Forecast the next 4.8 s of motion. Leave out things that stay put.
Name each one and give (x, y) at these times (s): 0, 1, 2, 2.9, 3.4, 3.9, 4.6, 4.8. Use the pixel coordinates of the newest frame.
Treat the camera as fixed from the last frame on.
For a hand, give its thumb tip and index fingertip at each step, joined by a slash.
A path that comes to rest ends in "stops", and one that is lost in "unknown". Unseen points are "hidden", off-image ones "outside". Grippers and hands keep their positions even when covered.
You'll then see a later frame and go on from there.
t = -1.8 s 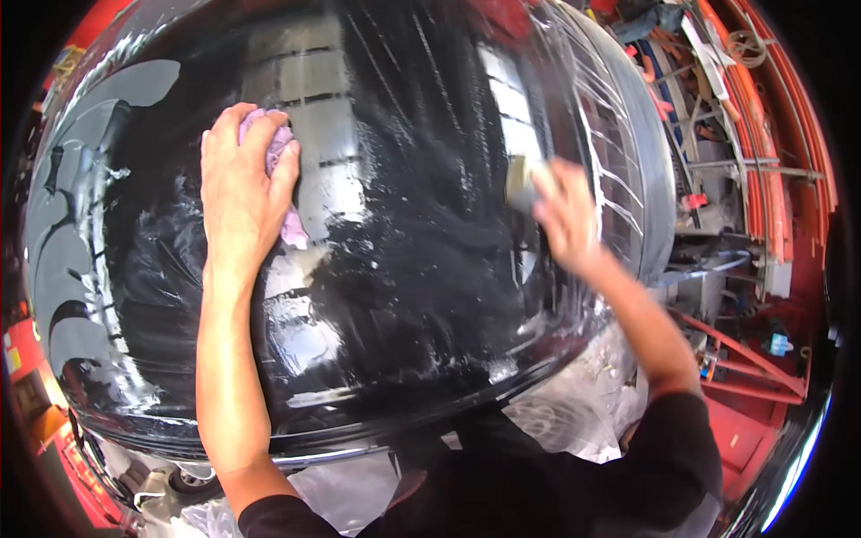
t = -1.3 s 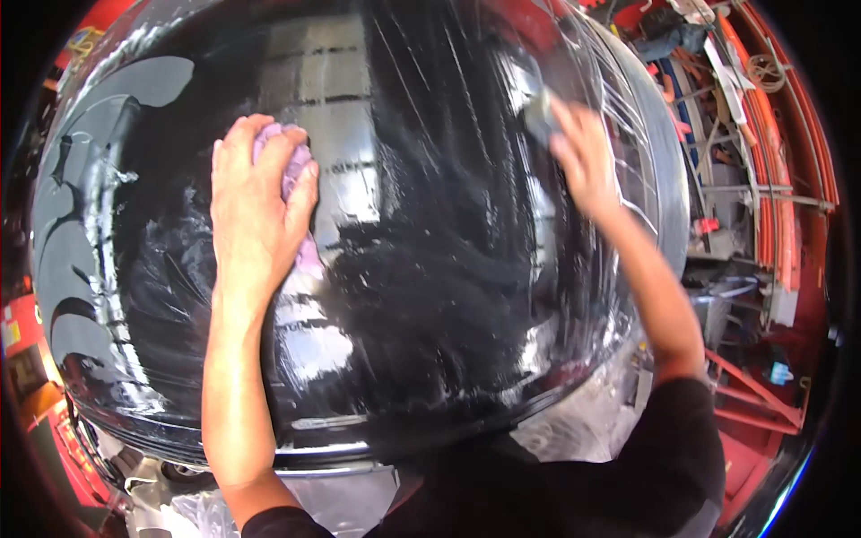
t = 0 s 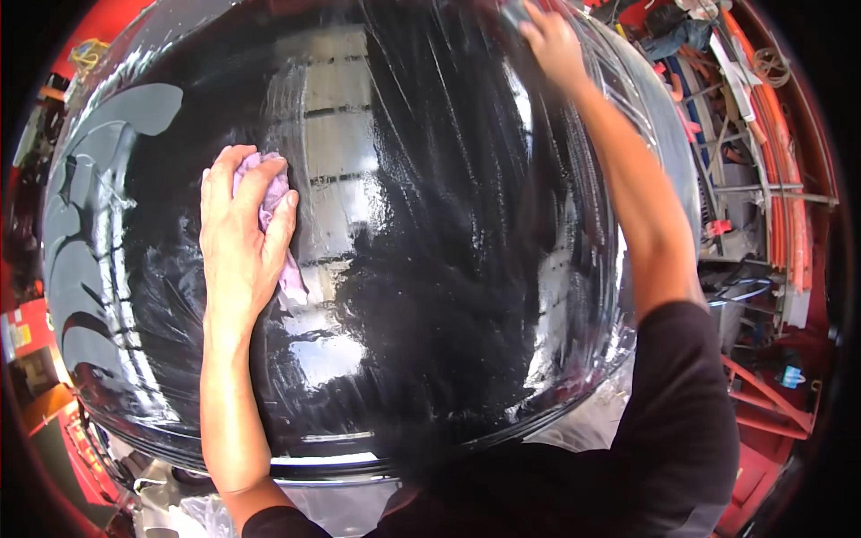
crumpled lilac cloth: (270, 202) (257, 199) (272, 183) (281, 192) (300, 189) (296, 189) (286, 179) (287, 177)
grey-green sanding block: (519, 13) hidden (577, 117) (515, 332) (503, 333) (493, 276) (317, 348) (323, 336)
yellow sandpaper sheet: hidden hidden hidden (502, 328) (491, 324) (479, 267) (300, 327) (308, 310)
left hand: (286, 199)/(274, 165) (275, 191)/(267, 158) (292, 170)/(283, 138) (294, 184)/(282, 150) (302, 176)/(288, 146) (298, 184)/(284, 154) (289, 168)/(276, 137) (289, 167)/(276, 137)
right hand: (526, 35)/(525, 11) (553, 42)/(555, 23) (583, 126)/(589, 96) (526, 336)/(516, 318) (509, 357)/(503, 331) (500, 305)/(496, 270) (359, 350)/(322, 326) (368, 342)/(320, 319)

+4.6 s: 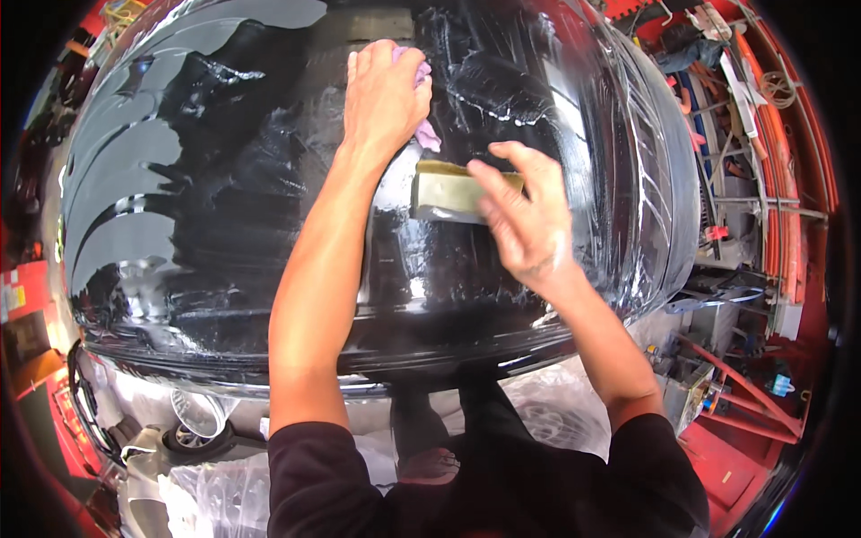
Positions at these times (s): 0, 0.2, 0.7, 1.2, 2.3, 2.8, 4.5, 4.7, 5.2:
crumpled lilac cloth: (418, 87) (419, 88) (441, 75) (444, 68) (420, 93) (323, 305) (322, 297) (304, 302) (295, 288)
grey-green sanding block: (455, 196) (448, 198) (475, 167) (616, 55) (580, 256) (587, 276) (635, 125) (602, 78) (603, 278)
yellow sandpaper sheet: (451, 171) (447, 169) (474, 205) stops
left hand: (424, 79)/(417, 56) (424, 79)/(417, 56) (412, 81)/(407, 57) (404, 84)/(398, 62) (386, 73)/(375, 51) (312, 285)/(278, 261) (315, 284)/(284, 263) (306, 287)/(276, 266) (292, 271)/(260, 254)
right hand: (484, 206)/(477, 166) (482, 209)/(457, 176) (486, 190)/(471, 138) (611, 61)/(620, 49) (583, 271)/(590, 252) (590, 287)/(594, 266) (633, 135)/(641, 119) (602, 92)/(608, 74) (601, 286)/(610, 271)

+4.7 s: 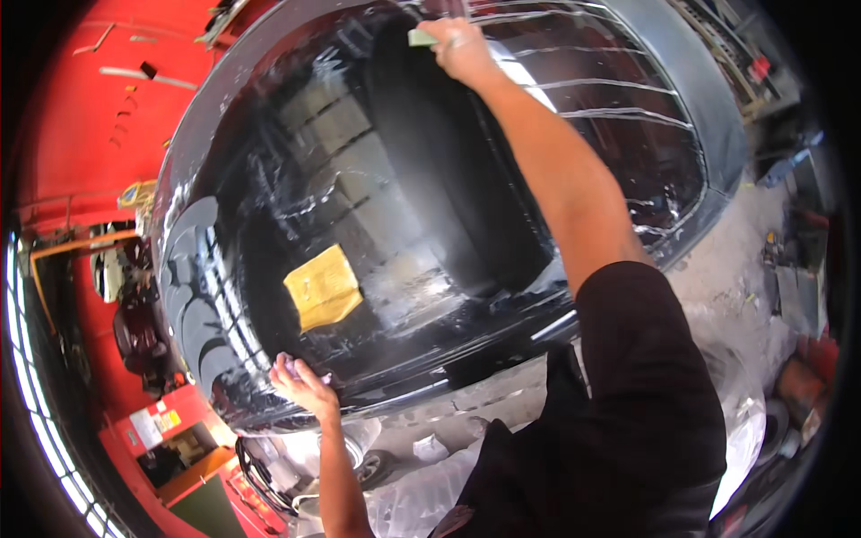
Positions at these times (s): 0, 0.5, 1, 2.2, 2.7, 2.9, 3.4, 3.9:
crumpled lilac cloth: (295, 370) (288, 364) (288, 354) (333, 432) hidden hidden hidden hidden
grey-green sanding block: (425, 36) (529, 256) (643, 326) (634, 406) (617, 402) (609, 398) (542, 396) (584, 395)
left hand: (297, 360)/(283, 353) (290, 353)/(276, 348) (287, 336)/(273, 333) (551, 334)/(566, 303) (604, 280)/(624, 239) (608, 275)/(628, 234) (617, 269)/(641, 234) (614, 288)/(638, 273)
right hand: (440, 46)/(424, 27) (541, 260)/(528, 246) (636, 336)/(647, 324) (628, 410)/(640, 402) (619, 403)/(623, 397) (613, 397)/(613, 389) (547, 394)/(544, 381) (589, 396)/(588, 385)

